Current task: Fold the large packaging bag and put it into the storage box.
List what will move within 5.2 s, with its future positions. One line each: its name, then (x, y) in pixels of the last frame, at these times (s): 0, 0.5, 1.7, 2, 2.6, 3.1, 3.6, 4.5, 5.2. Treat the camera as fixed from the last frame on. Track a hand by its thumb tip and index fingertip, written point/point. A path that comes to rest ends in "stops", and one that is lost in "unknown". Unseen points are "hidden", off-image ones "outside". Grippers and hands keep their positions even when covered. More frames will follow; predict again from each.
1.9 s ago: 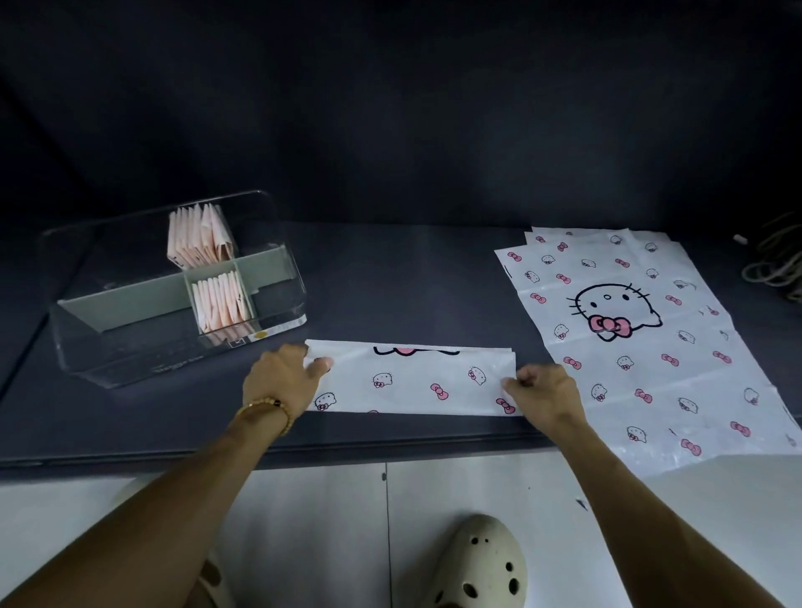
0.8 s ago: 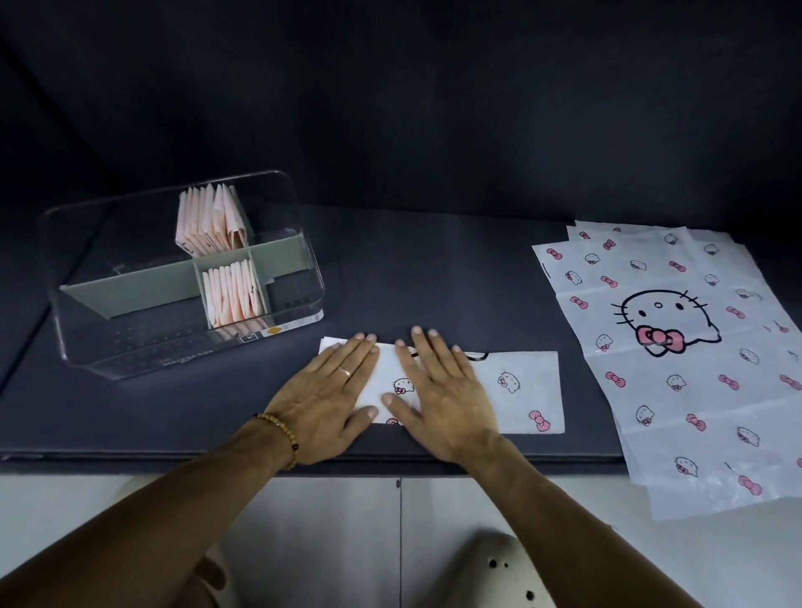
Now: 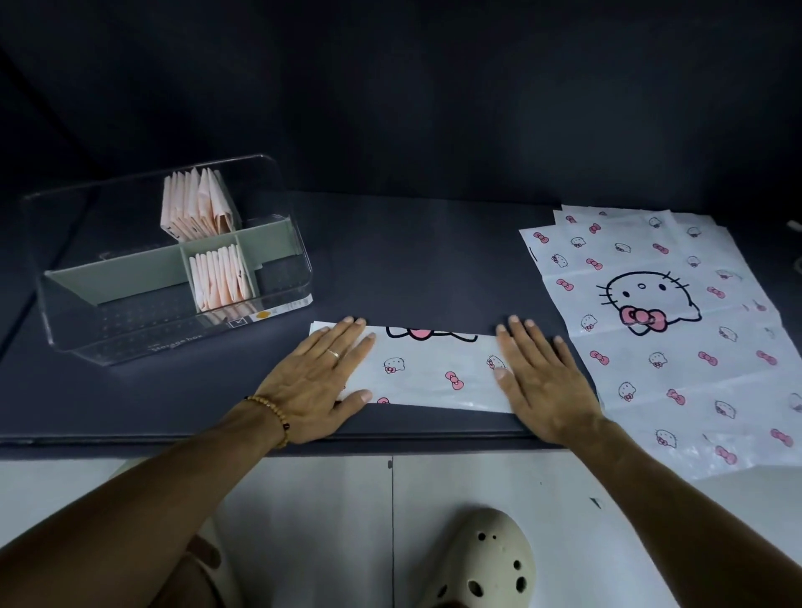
white Hello Kitty packaging bag: (424, 369) (411, 369) (418, 359) (425, 357) (424, 355) (395, 385) (397, 374) (391, 364) (391, 369)
left hand: (370, 387)/(370, 328) (342, 454)/(369, 401) (408, 359)/(418, 326) (398, 350)/(392, 314) (413, 352)/(416, 306) (393, 360)/(399, 319) (377, 395)/(381, 382) (427, 371)/(436, 329) (374, 339)/(372, 306)
right hand: (501, 367)/(503, 325) (443, 407)/(437, 370) (456, 346)/(454, 352) (439, 389)/(468, 356) (437, 392)/(465, 351) (411, 449)/(416, 380) (418, 404)/(423, 387) (432, 370)/(432, 336) (424, 373)/(426, 336)

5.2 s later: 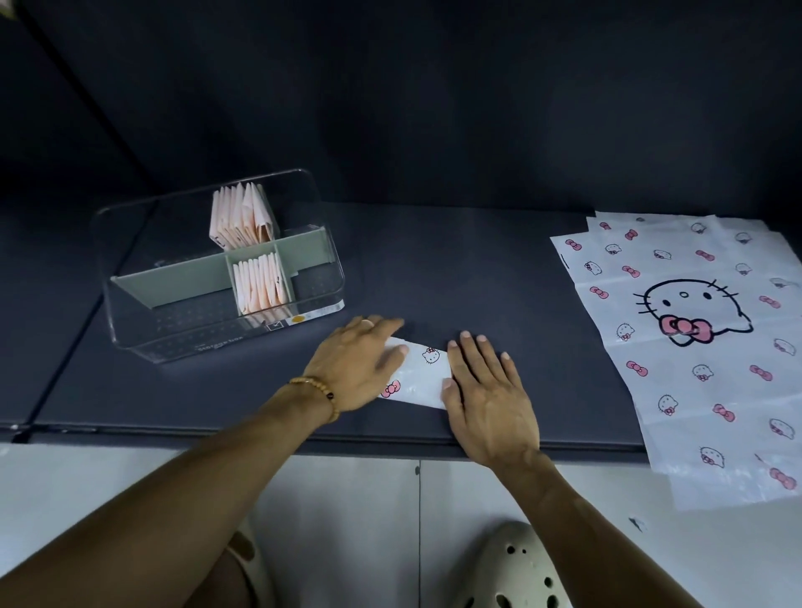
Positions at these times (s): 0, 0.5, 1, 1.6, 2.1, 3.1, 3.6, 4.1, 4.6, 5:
white Hello Kitty packaging bag: (419, 374) (404, 380) (205, 276) (110, 226) (127, 233) hidden hidden (195, 241) stops
white Hello Kitty packaging bag: (704, 341) (704, 341) (704, 341) (704, 341) (704, 341) (704, 341) (741, 359) (548, 333) (488, 408) (483, 389)
left hand: (403, 343)/(400, 312) (417, 375)/(396, 371) (195, 263)/(202, 271) (154, 300)/(160, 285) (123, 303)/(138, 295) (668, 415)/(657, 377) (683, 438)/(671, 423) (484, 339)/(475, 366) (389, 323)/(392, 354) (416, 364)/(387, 330)
right hand: (451, 378)/(453, 342) (447, 365)/(445, 345) (244, 262)/(242, 275) (117, 242)/(144, 262) (157, 215)/(181, 210) (706, 439)/(705, 417) (741, 450)/(727, 438) (673, 429)/(665, 427) (580, 409)/(588, 415) (581, 375)/(589, 382)

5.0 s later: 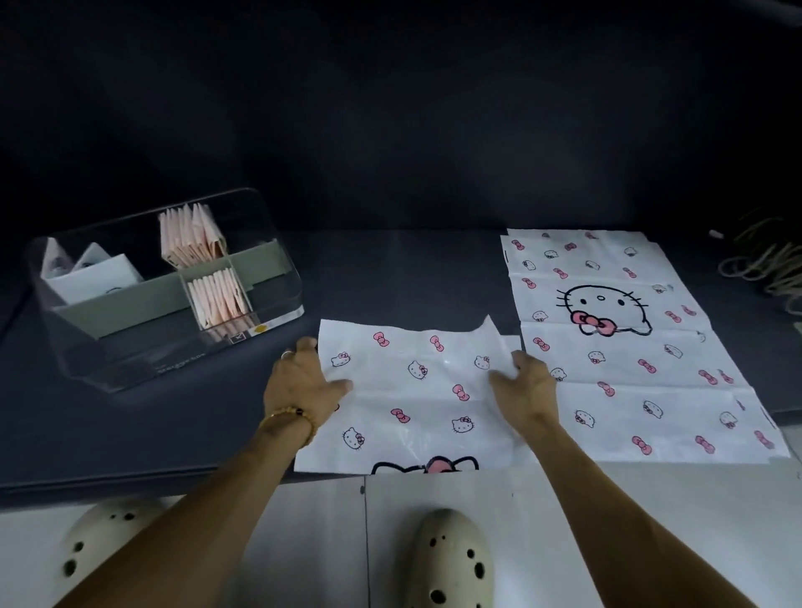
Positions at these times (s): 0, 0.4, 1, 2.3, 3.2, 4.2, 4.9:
white Hello Kitty packaging bag: (414, 399) (428, 381) (429, 381) (423, 361) (410, 385) (413, 387) (402, 384)
left hand: (349, 382)/(319, 352) (360, 367)/(365, 334) (400, 414)/(389, 362) (375, 398)/(393, 367) (322, 370)/(291, 371) (360, 414)/(351, 356) (364, 450)/(351, 392)
right hand: (501, 376)/(507, 381) (517, 361)/(522, 364) (417, 395)/(423, 366) (483, 430)/(493, 402) (502, 358)/(518, 375) (401, 399)/(404, 356) (426, 429)/(427, 402)

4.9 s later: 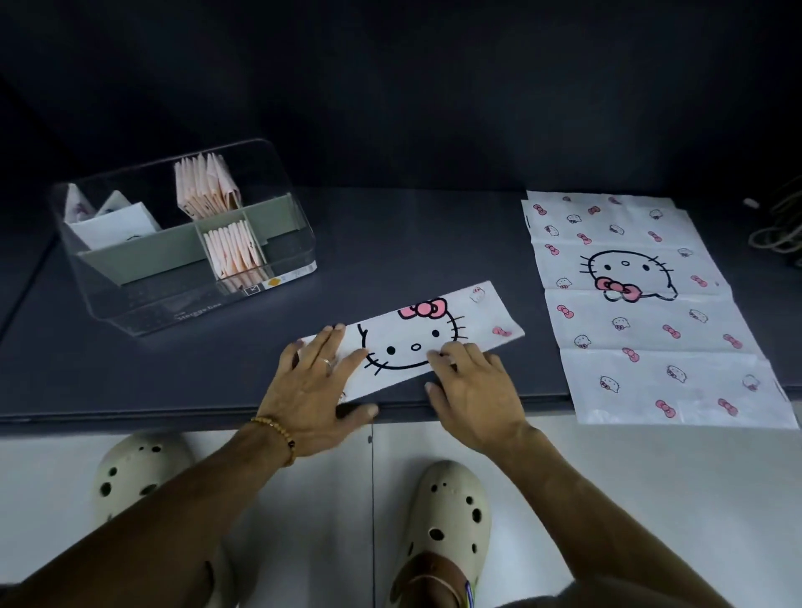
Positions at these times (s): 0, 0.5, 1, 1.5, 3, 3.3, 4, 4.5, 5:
white Hello Kitty packaging bag: (411, 341) (398, 326) (399, 328) (411, 348) (375, 355) (383, 357) (394, 350) (389, 352) (381, 354)
left hand: (372, 400)/(361, 347) (365, 380)/(353, 387) (369, 347)/(363, 357) (388, 339)/(391, 309) (371, 406)/(366, 361) (365, 399)/(364, 372) (373, 345)/(376, 320) (371, 357)/(370, 316) (354, 355)/(360, 314)
right hand: (432, 384)/(434, 360) (413, 353)/(429, 377) (425, 335)/(430, 354) (438, 329)/(448, 322) (399, 430)/(396, 367) (414, 413)/(406, 376) (413, 328)/(422, 337) (414, 347)/(409, 317) (408, 349)/(406, 316)

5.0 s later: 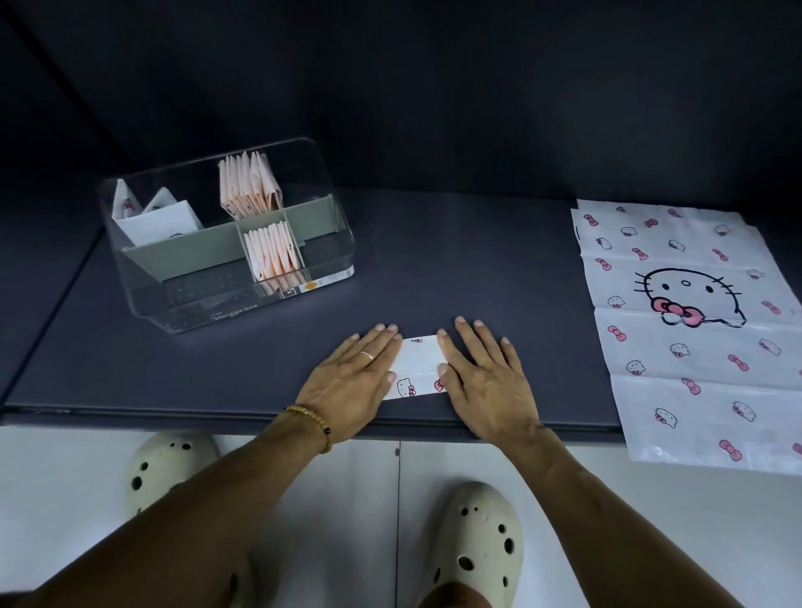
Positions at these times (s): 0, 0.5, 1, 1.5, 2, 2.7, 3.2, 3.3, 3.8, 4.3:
white Hello Kitty packaging bag: (155, 219) (155, 219) (155, 219) (151, 218) (141, 214) stops
white Hello Kitty packaging bag: (416, 366) (411, 368) (371, 340) (210, 213) (181, 196) (160, 207) (198, 210) stops
white Hello Kitty packaging bag: (704, 323) (704, 323) (704, 323) (704, 323) (704, 323) (704, 323) (704, 323) (704, 323) (704, 323) (619, 317)
left hand: (389, 367)/(397, 324) (401, 344)/(387, 328) (351, 321)/(345, 327) (126, 222)/(102, 196) (101, 210)/(92, 210) (67, 212)/(80, 203) (355, 288)/(365, 275) (424, 307)/(436, 294) (618, 393)/(616, 376) (610, 367)/(615, 375)
right hand: (445, 364)/(444, 328) (446, 365)/(446, 327) (404, 329)/(409, 350) (236, 197)/(227, 210) (191, 184)/(198, 206) (163, 174)/(146, 181) (540, 258)/(530, 257) (640, 318)/(629, 312) (692, 427)/(691, 414) (699, 383)/(678, 384)

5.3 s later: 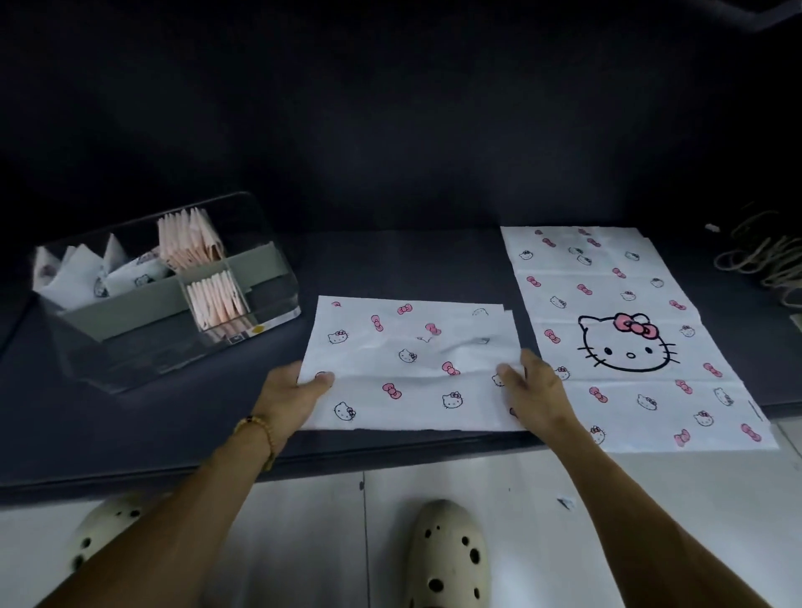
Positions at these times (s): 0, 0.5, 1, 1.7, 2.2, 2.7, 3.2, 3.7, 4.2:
white Hello Kitty packaging bag: (414, 366) (412, 360) (410, 361) (414, 363) (408, 362) (410, 346) (405, 394) stops
left hand: (332, 375)/(335, 374) (324, 354)/(301, 358) (374, 391)/(370, 347) (387, 413)/(370, 347) (388, 411)/(379, 356) (358, 382)/(373, 361) (321, 374)/(303, 388) (316, 391)/(350, 356) (344, 412)/(341, 356)
right hand: (503, 363)/(511, 377) (505, 379)/(518, 390) (507, 376)/(518, 391) (415, 410)/(428, 358) (456, 428)/(454, 406) (492, 394)/(485, 391) (503, 382)/(520, 401) (502, 383)/(510, 400) (344, 405)/(345, 359)

